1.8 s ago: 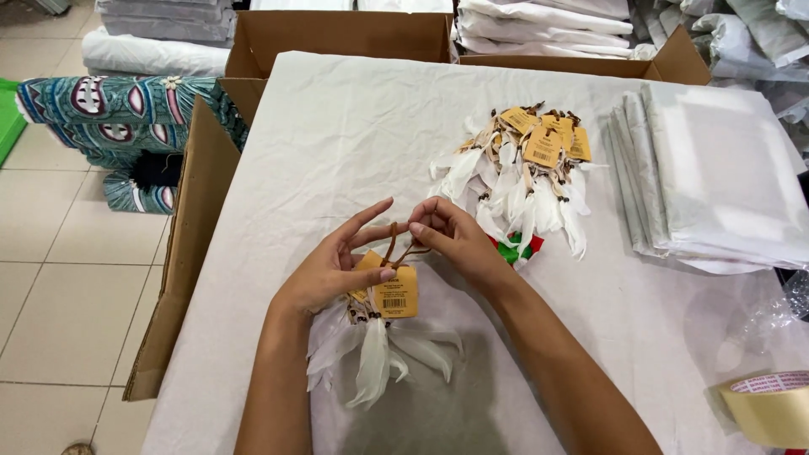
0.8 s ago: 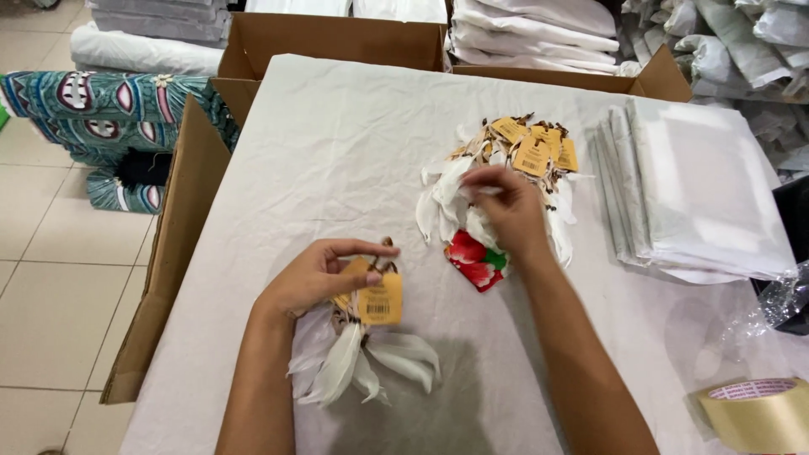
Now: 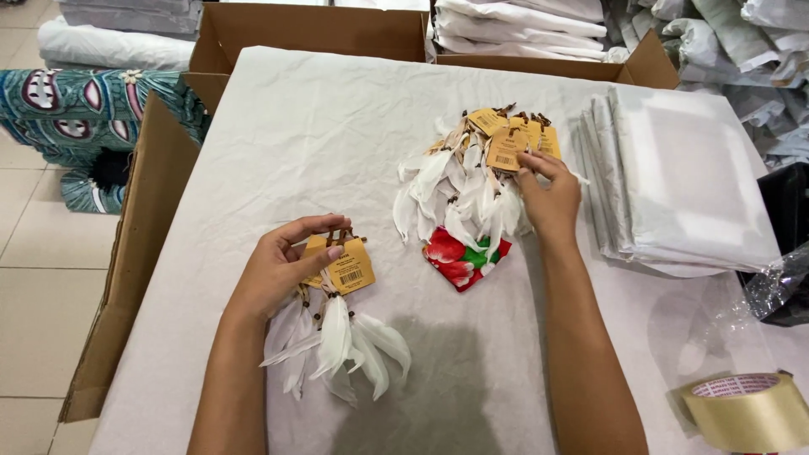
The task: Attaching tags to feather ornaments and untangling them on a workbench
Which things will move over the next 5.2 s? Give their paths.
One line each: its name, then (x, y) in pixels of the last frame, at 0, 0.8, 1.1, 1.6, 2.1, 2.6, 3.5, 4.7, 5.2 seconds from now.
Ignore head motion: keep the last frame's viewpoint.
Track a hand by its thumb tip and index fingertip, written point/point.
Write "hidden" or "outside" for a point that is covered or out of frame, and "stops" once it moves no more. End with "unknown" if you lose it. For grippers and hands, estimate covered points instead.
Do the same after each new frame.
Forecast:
bunch of tagged white feather ornaments: (335, 301) (331, 305) (334, 306) (335, 306) (330, 307) (313, 305) (310, 309) stops
white feather dreamcatcher with yellow tag: (503, 168) (386, 291) (386, 293) (394, 288) (384, 281) (355, 307) (364, 293) (380, 301) (381, 303)
left hand: (347, 253)/(344, 214) (346, 256)/(344, 218) (345, 254)/(343, 219) (348, 251)/(346, 217) (346, 254)/(344, 218) (339, 249)/(336, 215) (338, 226)/(318, 231) (365, 271)/(357, 268) (364, 279)/(356, 274)
right hand: (522, 173)/(519, 156) (393, 263)/(380, 240) (390, 262)/(385, 259) (400, 265)/(363, 246) (401, 254)/(355, 232) (381, 261)/(350, 251) (376, 239)/(357, 210) (399, 232)/(365, 193) (389, 234)/(357, 199)

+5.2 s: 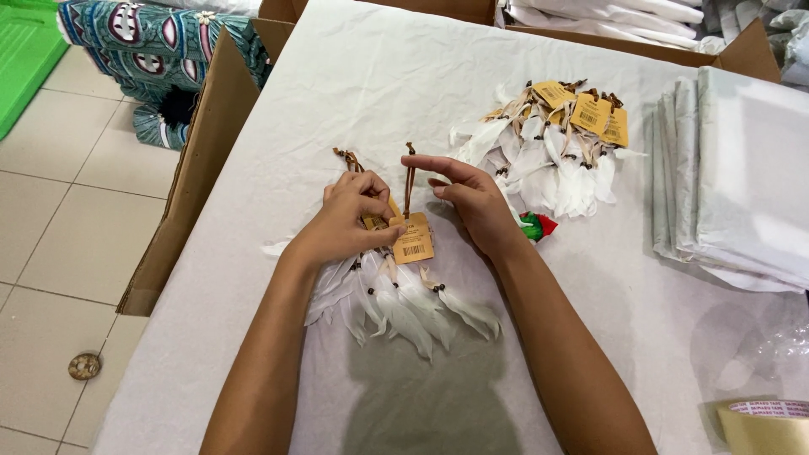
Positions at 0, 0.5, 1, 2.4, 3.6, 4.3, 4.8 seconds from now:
white feather dreamcatcher with yellow tag: hidden hidden hidden hidden (585, 159) (583, 152) (501, 252)
red and green floral cloth: (535, 227) (535, 227) (535, 227) (535, 227) (552, 297) (552, 299) (561, 308)
left hand: (401, 236)/(394, 231) (399, 235)/(392, 230) (400, 232)/(399, 209) (476, 353)/(454, 288) (581, 119)/(580, 108) (585, 129)/(568, 115) (501, 230)/(482, 206)
right hand: (434, 192)/(407, 153) (439, 186)/(416, 152) (437, 176)/(422, 150) (465, 289)/(469, 259) (520, 338)/(525, 328) (519, 333)/(524, 318) (581, 304)/(583, 262)

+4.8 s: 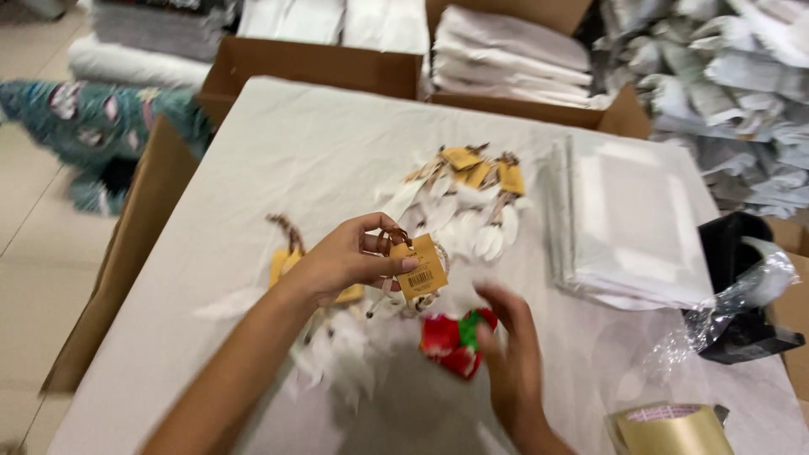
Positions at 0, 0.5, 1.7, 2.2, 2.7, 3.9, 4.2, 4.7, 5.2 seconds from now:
white feather dreamcatcher with yellow tag: (417, 283) (385, 299) (363, 311) (378, 304) (375, 303) (375, 300) (370, 295) stops
left hand: (412, 265)/(398, 245) (364, 254)/(367, 251) (340, 233)/(349, 259) (309, 227)/(319, 244) (366, 259)/(370, 260) (362, 248)/(364, 246) (350, 243)/(351, 243) (344, 245)/(346, 244) (354, 250)/(356, 246)
right hand: (479, 325)/(484, 289) (398, 289)/(394, 285) (370, 309)/(384, 281) (395, 293)/(394, 295) (386, 295)/(391, 294) (395, 291)/(392, 304) (401, 293)/(400, 303) (437, 279)/(428, 290) (408, 295)/(401, 277)

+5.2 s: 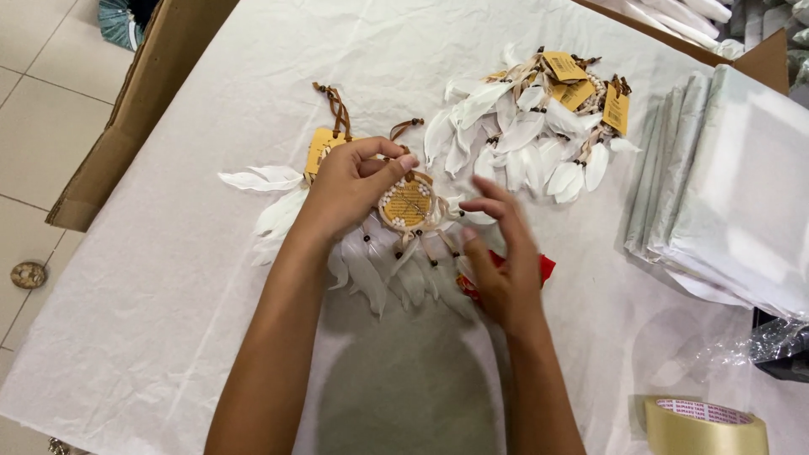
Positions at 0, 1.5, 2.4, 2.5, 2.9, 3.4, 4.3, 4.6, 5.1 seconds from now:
white feather dreamcatcher with yellow tag: (411, 224) (412, 218) (426, 215) (422, 211) (431, 226) (433, 230) (435, 230) (433, 229) (416, 210)
left hand: (411, 162)/(411, 159) (402, 148)/(400, 148) (421, 158)/(432, 164) (409, 146)/(417, 157) (428, 163)/(436, 173) (408, 150)/(419, 164) (385, 125)/(421, 142) (435, 195)/(435, 175) (406, 168)/(400, 149)
right hand: (466, 230)/(461, 206) (479, 221)/(481, 217) (420, 248)/(432, 239) (433, 248)/(432, 240) (443, 232)/(441, 223) (448, 225)/(446, 238) (451, 224)/(451, 238) (450, 224)/(449, 238) (463, 235)/(460, 247)

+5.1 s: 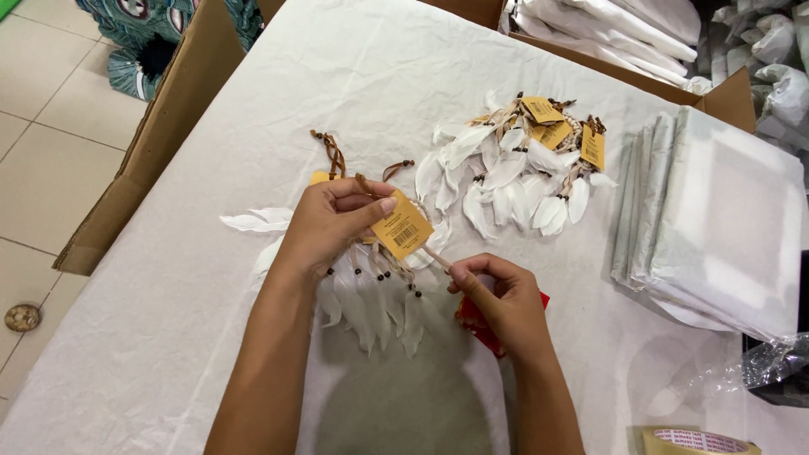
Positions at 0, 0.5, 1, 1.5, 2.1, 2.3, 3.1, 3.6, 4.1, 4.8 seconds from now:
white feather dreamcatcher with yellow tag: (406, 245) (402, 236) (416, 255) (414, 241) (429, 250) (429, 245) (401, 219) (396, 213) (437, 241) (423, 217)
left hand: (395, 206)/(389, 188) (386, 198)/(380, 179) (406, 220)/(408, 199) (395, 205)/(391, 184) (417, 215)/(413, 192) (419, 211)/(413, 190) (375, 179)/(364, 166) (371, 173)/(359, 163) (420, 206)/(414, 185) (397, 183)/(386, 170)
right hand: (452, 268)/(449, 280) (489, 263)/(486, 257) (441, 274)/(433, 239) (475, 255)/(467, 270) (435, 265)/(421, 261) (436, 269)/(429, 269) (445, 268)/(449, 258) (466, 276)/(455, 276) (486, 267)/(455, 244) (463, 254)/(455, 252)

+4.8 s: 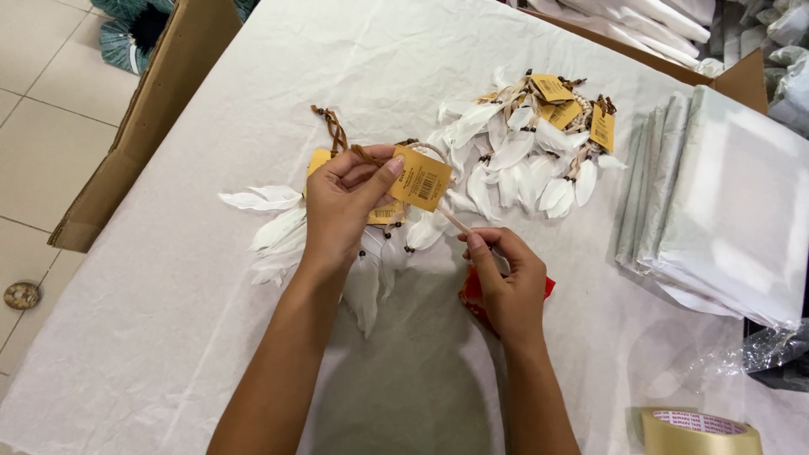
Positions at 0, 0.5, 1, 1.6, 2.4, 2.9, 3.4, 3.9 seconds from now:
white feather dreamcatcher with yellow tag: (430, 198) (465, 221) (450, 208) (425, 194) (417, 192) (441, 248) stops
left hand: (403, 162)/(391, 149) (454, 190)/(442, 174) (433, 172)/(419, 159) (404, 157)/(389, 147) (394, 154)/(379, 144) (444, 229)/(443, 190) (443, 239)/(441, 207) (439, 229)/(440, 195)
right hand: (470, 236)/(461, 235) (452, 236)/(437, 238) (459, 244)/(442, 250) (455, 246)/(455, 229) (443, 254)/(457, 241) (452, 247)/(461, 225) (451, 244)/(447, 235) (436, 251)/(435, 240)

